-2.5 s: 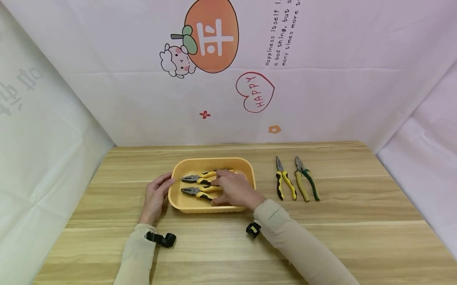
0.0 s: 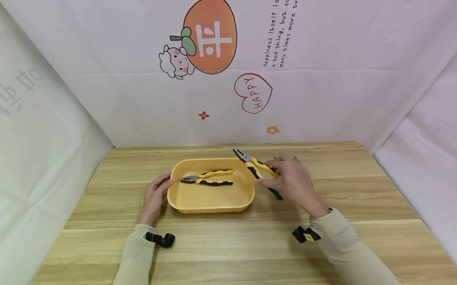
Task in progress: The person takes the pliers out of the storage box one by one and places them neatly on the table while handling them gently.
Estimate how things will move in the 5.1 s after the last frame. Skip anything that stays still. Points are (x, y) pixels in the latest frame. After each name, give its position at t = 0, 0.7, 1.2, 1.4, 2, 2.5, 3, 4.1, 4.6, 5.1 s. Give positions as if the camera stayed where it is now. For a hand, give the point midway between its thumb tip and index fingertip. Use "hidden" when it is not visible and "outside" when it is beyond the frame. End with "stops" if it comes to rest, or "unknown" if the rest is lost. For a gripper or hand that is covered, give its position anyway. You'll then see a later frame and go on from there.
yellow and black combination pliers: (257, 167) (279, 164) (293, 165) (298, 166) (314, 168) (320, 171) stops
right hand: (266, 174) (287, 170) (298, 171) (303, 173) (319, 172) (325, 175) (326, 180) (326, 183) stops

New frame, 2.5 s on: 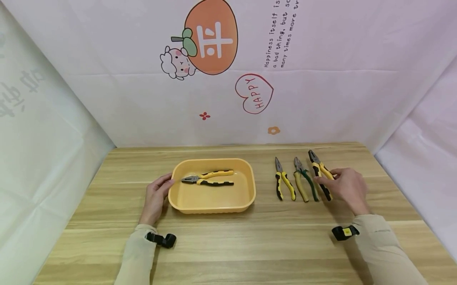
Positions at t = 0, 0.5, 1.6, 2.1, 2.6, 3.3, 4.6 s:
right hand: (326, 176) (327, 180) (327, 184) (327, 185) (328, 185) (328, 173) (297, 170)

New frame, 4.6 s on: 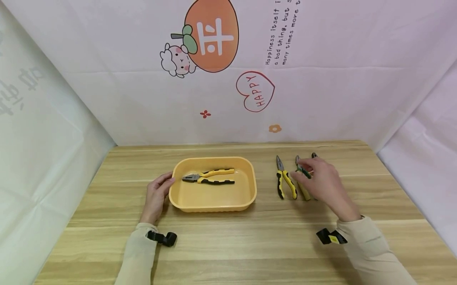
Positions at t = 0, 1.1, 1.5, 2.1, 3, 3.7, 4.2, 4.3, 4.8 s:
right hand: (299, 168) (279, 172) (272, 171) (256, 173) (232, 177) (222, 180) (215, 179) stops

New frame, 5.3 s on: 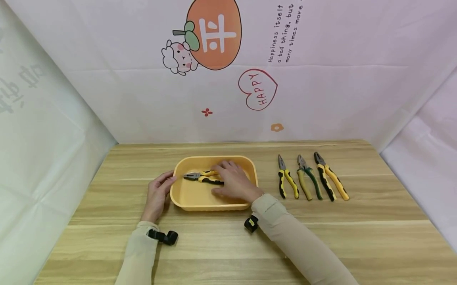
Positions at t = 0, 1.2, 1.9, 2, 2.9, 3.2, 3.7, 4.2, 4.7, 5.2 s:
yellow and black combination pliers: (206, 177) (207, 179) (208, 179) (208, 179) (208, 179) (209, 179) (210, 180) (210, 177) (214, 170) (230, 163)
right hand: (215, 180) (218, 181) (216, 182) (217, 182) (217, 181) (218, 182) (219, 183) (218, 180) (224, 174) (240, 168)

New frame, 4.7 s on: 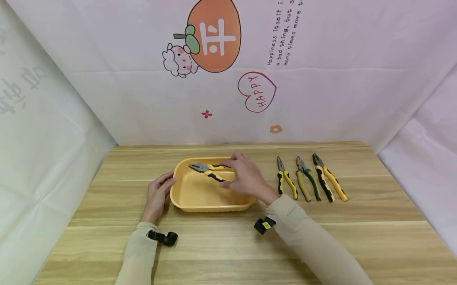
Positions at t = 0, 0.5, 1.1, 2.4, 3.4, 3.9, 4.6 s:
yellow and black combination pliers: (214, 171) (230, 164) (248, 161) (285, 160) (315, 161) (328, 161) (342, 166)
right hand: (223, 175) (239, 169) (257, 166) (293, 165) (322, 164) (335, 165) (349, 169)

